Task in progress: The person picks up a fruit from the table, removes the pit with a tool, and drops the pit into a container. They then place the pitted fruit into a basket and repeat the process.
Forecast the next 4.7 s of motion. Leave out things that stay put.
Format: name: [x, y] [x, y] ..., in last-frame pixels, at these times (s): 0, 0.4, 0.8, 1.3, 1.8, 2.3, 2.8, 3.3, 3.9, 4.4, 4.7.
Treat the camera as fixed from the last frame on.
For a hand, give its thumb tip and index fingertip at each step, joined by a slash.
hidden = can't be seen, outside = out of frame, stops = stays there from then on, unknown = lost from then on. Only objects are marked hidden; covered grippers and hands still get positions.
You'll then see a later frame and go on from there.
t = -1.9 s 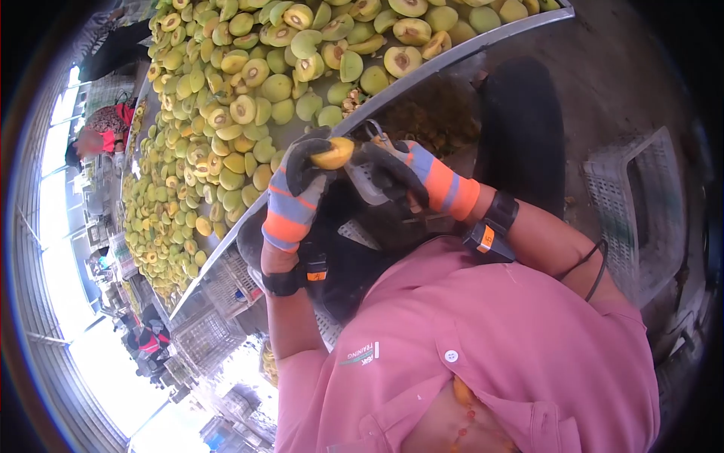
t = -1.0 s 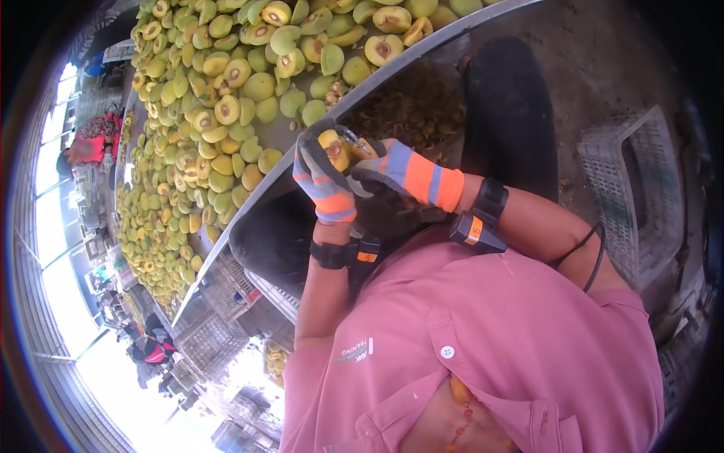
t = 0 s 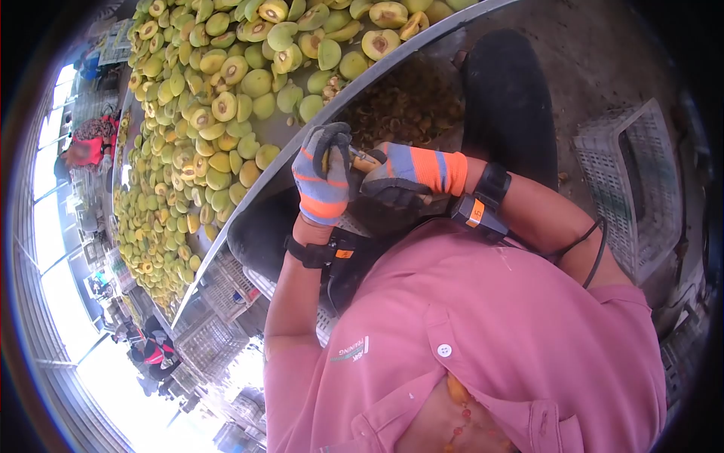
wooden-handled pitting tool: [364, 163] [368, 168] [366, 173] [388, 132] [374, 137] [380, 125] [375, 130] [371, 113] [366, 137] [369, 161] [368, 160]
yellow peach half: [326, 161] [340, 160] [354, 159] [265, 200] hidden hidden hidden hidden hidden hidden hidden
yellow-green peach half: hidden hidden hidden hidden hidden [211, 98] [255, 118] [341, 118] [346, 131] [335, 160] [351, 150]
left hand: [334, 142]/[341, 129] [338, 166]/[348, 133] [345, 142]/[359, 142] [278, 187]/[252, 179] [224, 240]/[220, 236] [226, 99]/[209, 96] [260, 110]/[247, 105] [319, 106]/[330, 95] [320, 117]/[341, 108] [343, 143]/[353, 126] [343, 136]/[348, 127]
right hand: [364, 186]/[376, 191] [372, 191]/[377, 199] [372, 184]/[368, 199] [370, 141]/[363, 151] [358, 154]/[363, 163] [363, 141]/[372, 155] [356, 148]/[367, 155] [351, 127]/[353, 143] [356, 157]/[362, 161] [375, 188]/[380, 195] [370, 186]/[374, 193]

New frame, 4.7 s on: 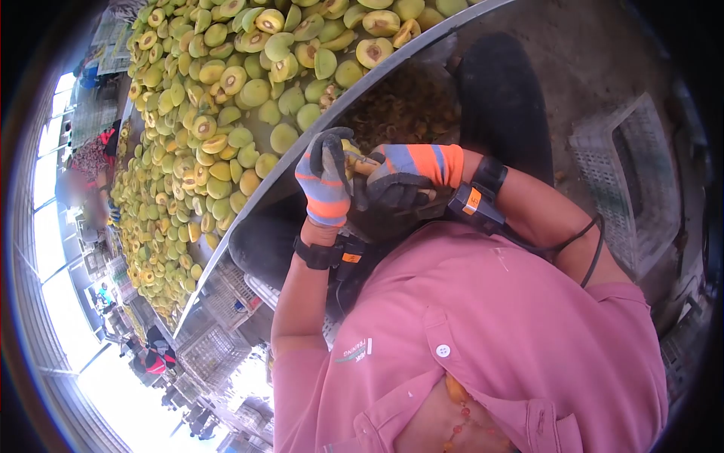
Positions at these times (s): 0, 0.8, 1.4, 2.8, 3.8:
wooden-handled pitting tool: [365, 165] [369, 176] [375, 143] [366, 131] [368, 146]
yellow-green peach half: [284, 139] [284, 139] [284, 139] [316, 143] [331, 156]
left hand: [341, 143]/[345, 133] [349, 140]/[364, 142] [220, 265]/[207, 268] [317, 144]/[308, 122] [318, 146]/[321, 133]
right hand: [368, 191]/[372, 197] [378, 194]/[379, 209] [357, 159]/[365, 172] [348, 148]/[354, 159] [354, 169]/[363, 174]

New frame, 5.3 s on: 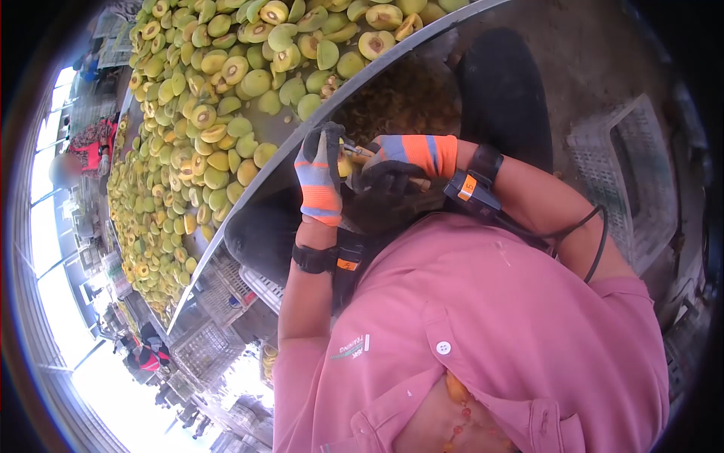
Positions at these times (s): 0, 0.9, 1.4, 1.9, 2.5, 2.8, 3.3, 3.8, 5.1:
wooden-handled pitting tool: [365, 154] [370, 159] [393, 157] [404, 152] [389, 153] [401, 158] [405, 168] [378, 168] [380, 152]
yellow-green peach half: [342, 162] [355, 161] [368, 160] [376, 151] [379, 149] [372, 152] [390, 146] [361, 156] hidden
left hand: [331, 135]/[337, 131] [344, 138]/[352, 138] [377, 141]/[383, 132] [385, 132]/[393, 125] [376, 123]/[380, 122] [386, 140]/[391, 130] [380, 126]/[391, 125] [342, 136]/[354, 136] [275, 281]/[275, 280]
right hand: [366, 184]/[369, 188] [367, 185]/[374, 183] [385, 175]/[392, 175] [400, 177]/[400, 179] [383, 173]/[390, 176] [401, 190]/[396, 193] [402, 192]/[405, 196] [384, 201]/[380, 204] [374, 172]/[382, 158]

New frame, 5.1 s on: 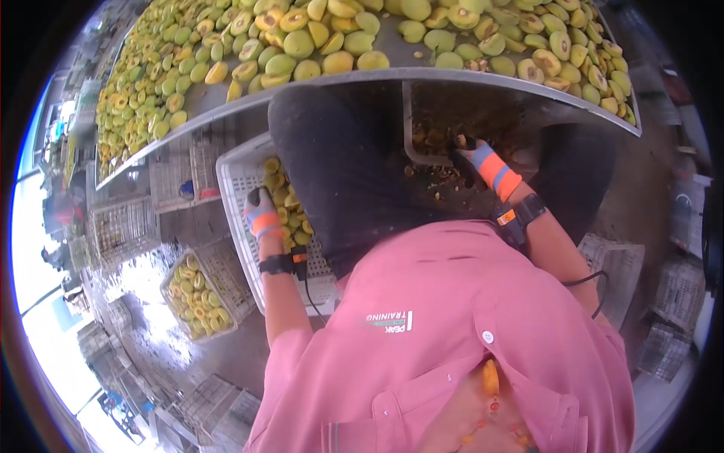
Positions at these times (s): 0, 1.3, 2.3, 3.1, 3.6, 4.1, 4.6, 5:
wooden-handled pitting tool: [462, 142] [492, 105] [485, 123] [508, 109] [493, 121] [495, 115] [472, 128] [484, 127]
yellow-green peach half: [412, 31] [448, 51] [474, 106] [467, 86] [464, 103] [415, 138] hidden hidden
left hand: [264, 189]/[261, 188] [457, 51]/[452, 44] [485, 79]/[484, 91] [470, 82]/[474, 71] [471, 106]/[472, 100] [418, 128]/[419, 116] [380, 60]/[351, 49] [396, 52]/[379, 40]
right hand: [448, 153]/[455, 148] [483, 113]/[474, 110] [479, 134]/[472, 136] [496, 119]/[502, 103] [487, 130]/[487, 111] [479, 119]/[473, 120] [467, 138]/[464, 135] [480, 138]/[474, 136]

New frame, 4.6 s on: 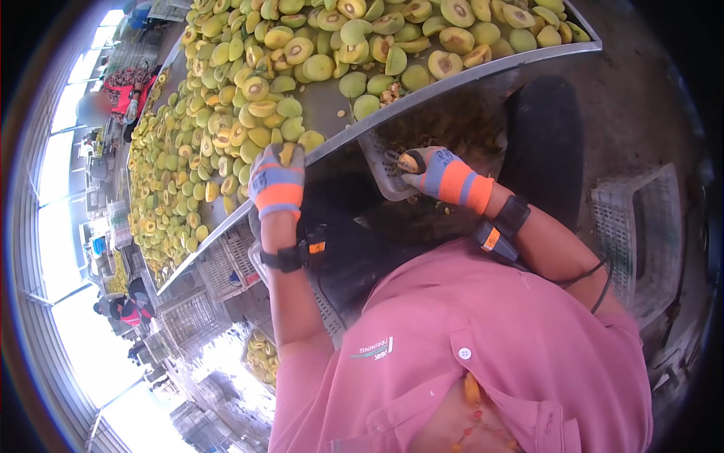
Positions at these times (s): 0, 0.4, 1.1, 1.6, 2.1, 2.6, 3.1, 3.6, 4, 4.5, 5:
wooden-handled pitting tool: [407, 163] [410, 161] [409, 140] [407, 148] [410, 155] [411, 167] [412, 176] [417, 191] [422, 159] [420, 158] [413, 154]
yellow-green peach half: [311, 142] [306, 130] [384, 138] [394, 141] [396, 149] [398, 163] [400, 163] [393, 165] [248, 231] hidden hidden
yellow peach half: hidden hidden hidden hidden hidden hidden hidden hidden hidden [257, 88] [323, 114]
left hand: [297, 153]/[277, 152] [316, 128]/[302, 121] [362, 123]/[380, 121] [377, 121]/[385, 115] [385, 127]/[390, 127] [396, 143]/[402, 137] [397, 146]/[405, 147] [376, 136]/[410, 147] [255, 220]/[248, 220] [279, 96]/[251, 91] [323, 112]/[319, 95]
right hand: [403, 177]/[405, 172] [407, 177]/[408, 173] [398, 159]/[397, 158] [396, 165]/[396, 164] [402, 175]/[404, 179] [414, 187]/[417, 187] [418, 193]/[415, 209] [427, 198]/[424, 218] [408, 172]/[420, 187] [406, 171]/[413, 179] [402, 169]/[400, 167]

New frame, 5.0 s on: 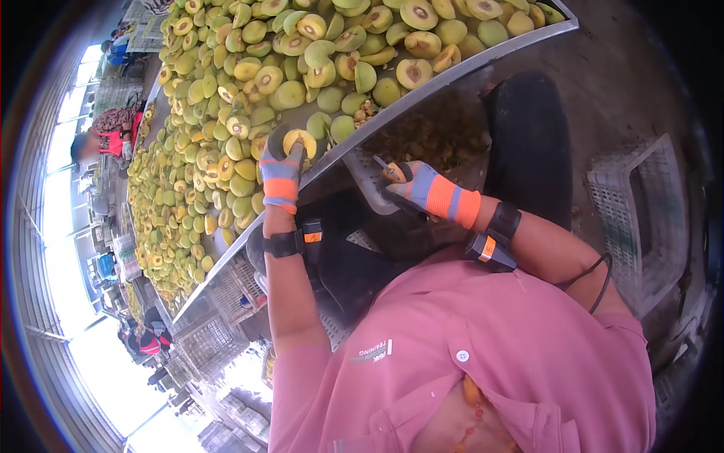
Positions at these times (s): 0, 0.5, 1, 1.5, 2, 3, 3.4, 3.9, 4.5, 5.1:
wooden-handled pitting tool: [393, 172] [383, 164] [386, 179] [390, 187] [397, 214] [397, 169] [395, 173] [391, 170] [388, 163] [391, 172]
yellow peach half: [299, 144] [359, 167] [367, 172] [373, 186] [378, 202] hidden hidden hidden hidden hidden
green peach half: hidden hidden hidden hidden hidden [238, 127] [237, 125] [270, 129] [364, 161] [376, 164]
left hand: [298, 143]/[292, 126] [364, 164]/[356, 144] [358, 159]/[368, 151] [361, 167]/[367, 156] [378, 176]/[390, 181] [268, 146]/[249, 145] [245, 129]/[222, 123] [287, 126]/[272, 115] [378, 161]/[358, 139] [366, 155]/[371, 143]
right hand: [383, 189]/[381, 186] [373, 185]/[372, 181] [379, 202]/[387, 203] [390, 214]/[396, 217] [407, 236]/[400, 247] [384, 187]/[398, 197] [385, 189]/[397, 199] [380, 185]/[385, 188] [380, 188]/[386, 191] [388, 197]/[386, 198]

